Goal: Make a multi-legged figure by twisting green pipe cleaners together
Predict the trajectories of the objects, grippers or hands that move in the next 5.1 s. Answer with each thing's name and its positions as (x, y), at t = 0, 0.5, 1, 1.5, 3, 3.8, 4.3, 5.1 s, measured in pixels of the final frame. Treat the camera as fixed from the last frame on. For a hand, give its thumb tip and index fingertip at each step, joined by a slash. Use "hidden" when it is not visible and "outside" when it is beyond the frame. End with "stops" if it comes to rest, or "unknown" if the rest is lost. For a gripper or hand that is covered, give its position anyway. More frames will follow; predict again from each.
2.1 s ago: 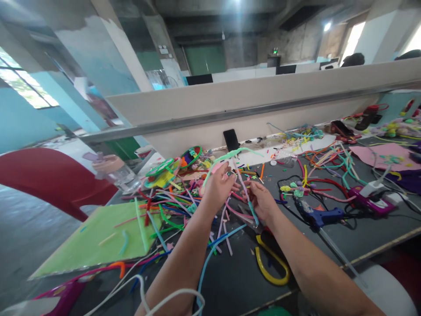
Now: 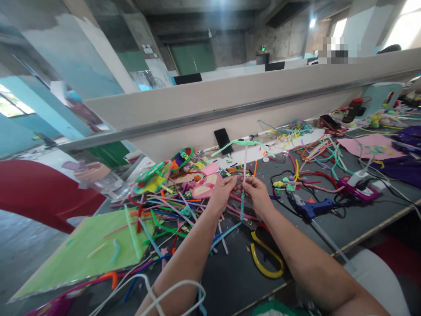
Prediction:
pink, mint and blue pipe cleaner figure: (244, 176) (243, 178) (243, 178) (243, 176) (236, 179) (241, 181) (238, 180) (242, 178)
left hand: (239, 178)/(242, 178) (238, 178)/(241, 180) (236, 176)/(239, 178) (238, 178)/(240, 177) (242, 184)/(243, 180) (246, 190)/(246, 188) (245, 188)/(244, 184) (230, 174)/(231, 173)
right hand: (242, 183)/(243, 182) (240, 184)/(242, 184) (239, 184)/(242, 185) (240, 185)/(242, 184) (248, 179)/(247, 180) (265, 169)/(264, 165) (257, 172)/(254, 167) (242, 185)/(241, 173)

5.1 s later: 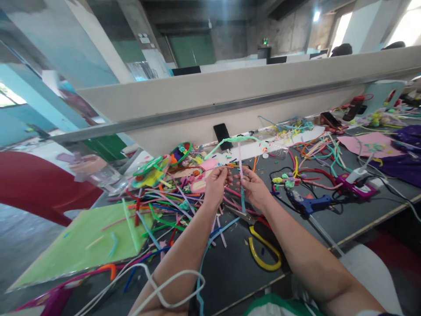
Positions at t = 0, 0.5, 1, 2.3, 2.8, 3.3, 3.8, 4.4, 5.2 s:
left hand: (229, 168)/(230, 168) (227, 169)/(228, 171) (226, 171)/(225, 171) (227, 177)/(232, 174) (226, 178)/(232, 175) (225, 178)/(232, 174) (225, 178)/(232, 176) (229, 177)/(231, 169) (246, 179)/(245, 180)
right hand: (241, 180)/(240, 168) (242, 178)/(240, 176) (243, 176)/(242, 175) (241, 179)/(240, 178) (240, 179)/(239, 179) (239, 180)/(239, 179) (239, 181)/(238, 180) (242, 177)/(241, 177) (249, 171)/(246, 166)

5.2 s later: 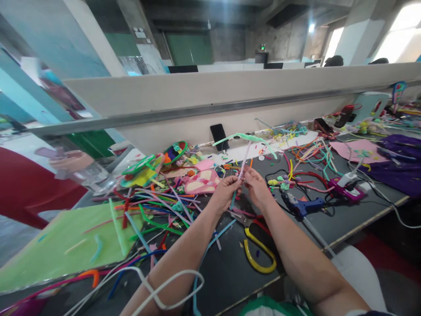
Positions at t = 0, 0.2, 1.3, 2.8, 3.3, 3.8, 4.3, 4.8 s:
left hand: (243, 181)/(242, 182) (239, 179)/(239, 179) (241, 184)/(244, 184) (244, 185)/(246, 181) (246, 187)/(247, 183) (245, 186)/(247, 183) (245, 186)/(247, 184) (246, 187)/(249, 186)
right hand: (247, 173)/(244, 167) (257, 168)/(256, 163) (253, 171)/(251, 171) (252, 172)/(246, 171) (252, 172)/(248, 171) (252, 172)/(248, 170) (250, 173)/(245, 171) (247, 174)/(244, 175)

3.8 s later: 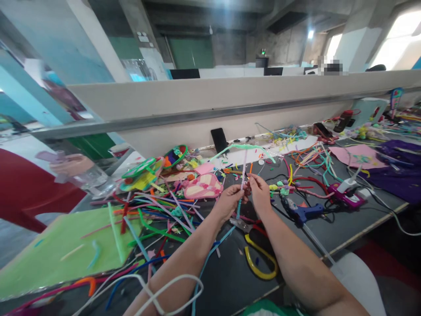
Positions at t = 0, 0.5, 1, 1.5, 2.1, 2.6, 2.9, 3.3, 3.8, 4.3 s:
pink, mint and blue pipe cleaner figure: (243, 179) (244, 178) (245, 179) (252, 179) (245, 178) (232, 189) (229, 191) (242, 197) (245, 201) (248, 208)
left hand: (245, 192)/(246, 188) (244, 191)/(246, 189) (246, 193)/(249, 192) (243, 190)/(246, 192) (239, 186)/(239, 180) (233, 182)/(238, 177) (231, 182)/(234, 178) (245, 194)/(250, 190) (248, 197)/(252, 194) (250, 205)/(257, 203)
right hand: (251, 178)/(247, 175) (249, 178)/(245, 176) (247, 179)/(244, 180) (253, 176)/(252, 176) (244, 180)/(243, 181) (232, 190)/(232, 193) (246, 181)/(248, 180) (266, 172)/(266, 163) (267, 172)/(264, 167) (256, 178)/(255, 175)

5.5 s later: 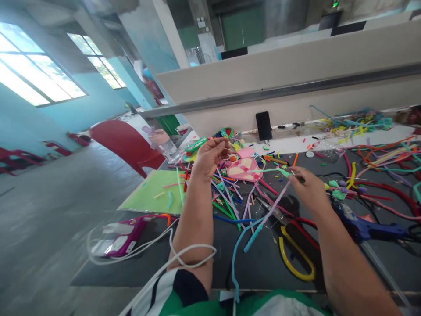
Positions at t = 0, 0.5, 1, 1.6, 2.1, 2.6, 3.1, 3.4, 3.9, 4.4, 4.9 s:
pink, mint and blue pipe cleaner figure: (276, 203) (274, 203) (273, 204) (271, 205) (271, 206) (271, 204) (271, 201) (278, 189) (264, 180) (262, 189) (259, 188)
bright green pipe cleaner: (227, 204) (227, 204) (227, 204) (227, 204) (233, 201) (246, 197) (293, 175) (294, 171) (309, 169) (297, 171) (314, 169)
left hand: (228, 144)/(229, 141) (220, 193)/(224, 190) (234, 194)/(240, 192) (212, 196)/(216, 195) unknown
right hand: (291, 176)/(289, 170) (289, 177)/(286, 173) (288, 178)/(285, 174) (287, 178)/(284, 175) (286, 179)/(283, 175) (285, 179)/(282, 173) (294, 172)/(283, 169) (303, 167)/(290, 167) (321, 166)/(304, 165) (297, 172)/(294, 172) (321, 166)/(312, 168)

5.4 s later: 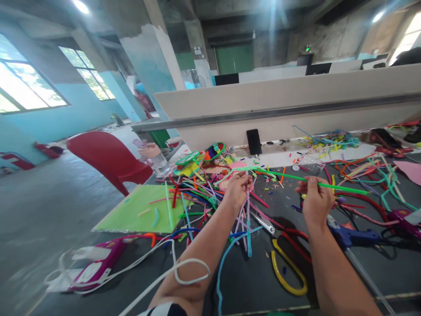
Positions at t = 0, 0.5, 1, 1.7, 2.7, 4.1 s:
pink, mint and blue pipe cleaner figure: (248, 200) (252, 204) (254, 209) (261, 225) (256, 213) (255, 197)
bright green pipe cleaner: (301, 179) (291, 183) (271, 183) (263, 191) (276, 177) (266, 181)
left hand: (251, 175)/(246, 174) (256, 177)/(251, 178) (260, 182)/(256, 183) (274, 204)/(276, 196) (274, 186)/(271, 185) (269, 185)/(265, 195)
right hand: (313, 177)/(306, 179) (300, 180)/(294, 182) (282, 184)/(277, 186) (271, 191)/(267, 189) (274, 171)/(274, 177) (272, 157)/(268, 157)

